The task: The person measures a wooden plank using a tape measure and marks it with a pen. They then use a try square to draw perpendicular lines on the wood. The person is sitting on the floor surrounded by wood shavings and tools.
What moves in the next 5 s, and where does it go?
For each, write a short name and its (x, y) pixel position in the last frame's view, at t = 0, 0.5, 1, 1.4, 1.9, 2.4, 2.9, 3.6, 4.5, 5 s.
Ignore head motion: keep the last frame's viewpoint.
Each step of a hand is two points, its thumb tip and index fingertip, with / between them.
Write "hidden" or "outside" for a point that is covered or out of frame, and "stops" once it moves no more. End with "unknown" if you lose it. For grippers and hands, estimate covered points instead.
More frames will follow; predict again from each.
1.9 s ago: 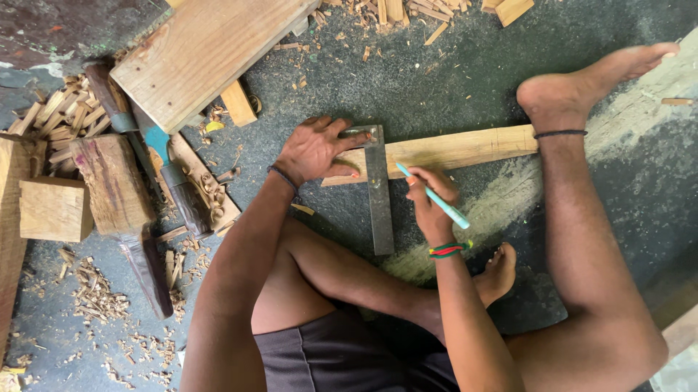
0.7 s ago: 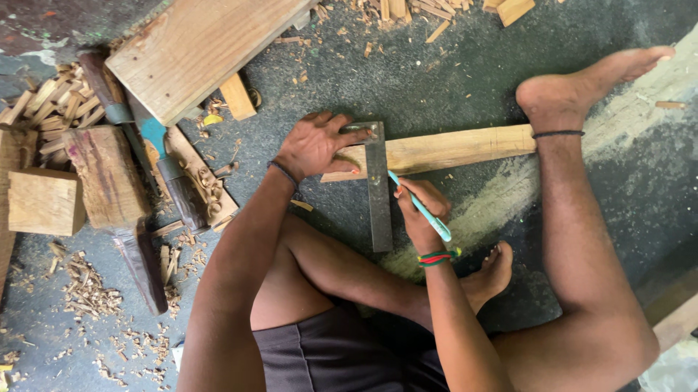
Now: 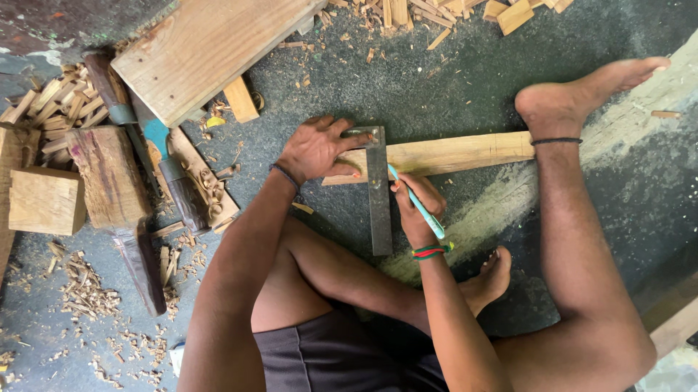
metal try square: (377, 181) (378, 182) (378, 181) (379, 181) (378, 180) (379, 181) (378, 181) (359, 168) (371, 187) (372, 176)
turquoise pen: (417, 203) (420, 210) (420, 202) (424, 200) (426, 195) (428, 196) (422, 193) (478, 214) (450, 193) (448, 192)
left hand: (357, 178)/(367, 139) (358, 178)/(367, 138) (358, 176)/(366, 138) (359, 177)/(366, 138) (358, 177)/(367, 137) (359, 178)/(369, 137) (357, 179)/(367, 136) (334, 137)/(334, 124) (349, 145)/(356, 132) (348, 133)/(352, 122)
right hand: (401, 183)/(402, 174) (401, 189)/(401, 181) (403, 180)/(402, 175) (406, 178)/(405, 172) (406, 178)/(403, 173) (410, 174)/(411, 168) (400, 174)/(399, 167) (465, 193)/(466, 179) (435, 173)/(437, 156) (432, 171)/(436, 157)

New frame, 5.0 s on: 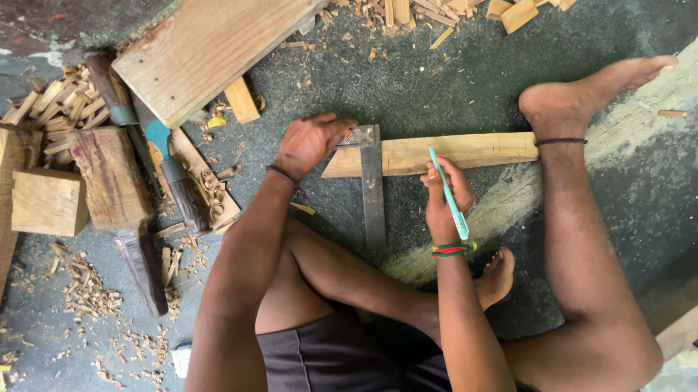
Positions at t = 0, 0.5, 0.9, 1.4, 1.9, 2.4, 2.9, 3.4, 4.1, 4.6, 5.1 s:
turquoise pen: (448, 194) (448, 193) (437, 189) (434, 193) (430, 193) (430, 193) (424, 196) (416, 189) (419, 198) (417, 222) (430, 187)
left hand: (348, 133)/(352, 123) (340, 122)/(346, 113) (348, 138)/(352, 126) (350, 138)/(353, 126) (351, 137)/(356, 125) (353, 140)/(356, 127) (350, 141)/(354, 128) (349, 139)/(353, 128) (348, 139)/(353, 129) (347, 137)/(352, 127) (340, 142)/(353, 129)
right hand: (432, 173)/(437, 158) (432, 169)/(436, 156) (422, 170)/(428, 156) (420, 172)/(423, 159) (416, 172)/(420, 159) (416, 172)/(419, 159) (405, 174)/(405, 165) (398, 171)/(400, 159) (398, 182)/(398, 172) (394, 206)/(393, 200) (415, 175)/(415, 163)

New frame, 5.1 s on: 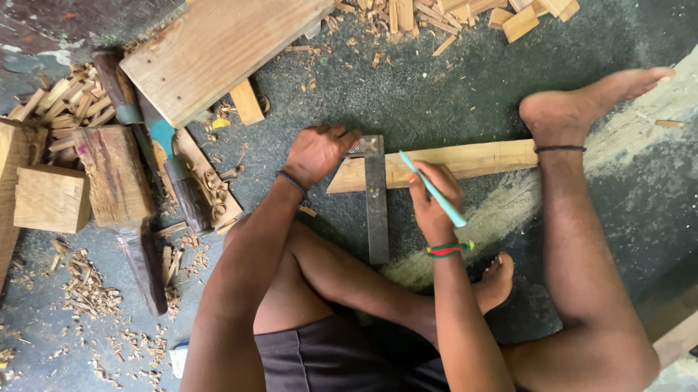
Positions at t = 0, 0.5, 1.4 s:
turquoise pen: (432, 189) (421, 197) (417, 184)
right hand: (417, 178)/(418, 166) (406, 182)/(402, 174) (403, 168)/(403, 160)

